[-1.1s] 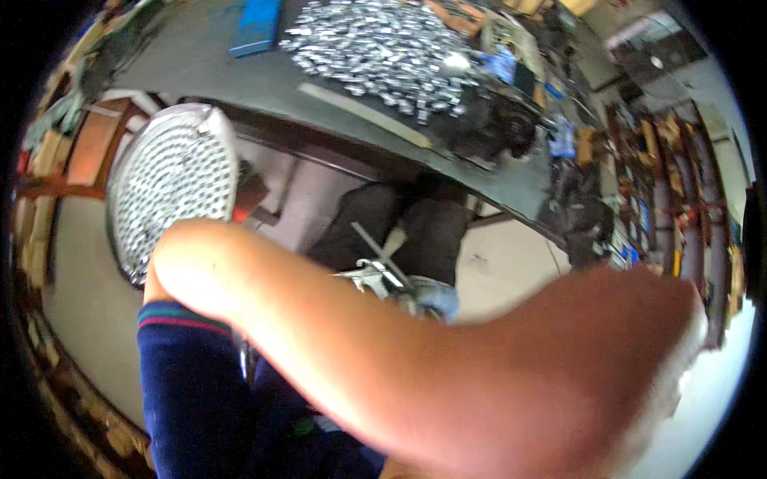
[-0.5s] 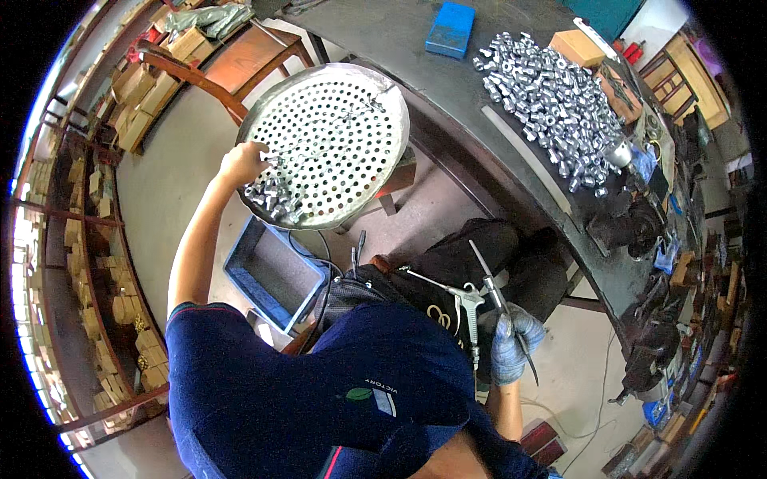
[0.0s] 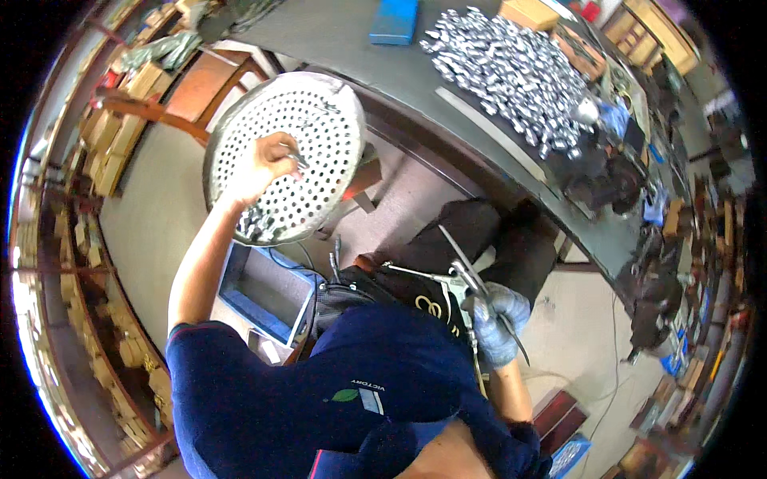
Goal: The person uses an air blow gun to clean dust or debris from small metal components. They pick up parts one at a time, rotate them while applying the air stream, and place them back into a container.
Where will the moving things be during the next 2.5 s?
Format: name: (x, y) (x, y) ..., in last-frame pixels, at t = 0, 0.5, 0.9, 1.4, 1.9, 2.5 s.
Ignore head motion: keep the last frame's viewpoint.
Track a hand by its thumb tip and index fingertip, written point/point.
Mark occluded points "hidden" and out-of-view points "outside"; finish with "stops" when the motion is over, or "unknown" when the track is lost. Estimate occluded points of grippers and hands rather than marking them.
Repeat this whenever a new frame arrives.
small steel fitting: (295, 159) (432, 244) (442, 244) (426, 221) (450, 230) (545, 107)
long thin metal file: (483, 291) (490, 292) (482, 296) (484, 308) (476, 288) (512, 301)
cylindrical steel plug gauge: (470, 281) (470, 275) (460, 272) (458, 299) (452, 261) (499, 286)
left hand: (291, 169)/(295, 159) (430, 222)/(436, 249) (447, 259)/(450, 251) (421, 227)/(432, 215) (444, 232)/(456, 220) (549, 122)/(549, 111)
right hand: (474, 299)/(480, 311) (459, 298)/(482, 314) (454, 283)/(468, 301) (457, 329)/(482, 338) (446, 281)/(465, 300) (493, 303)/(500, 319)

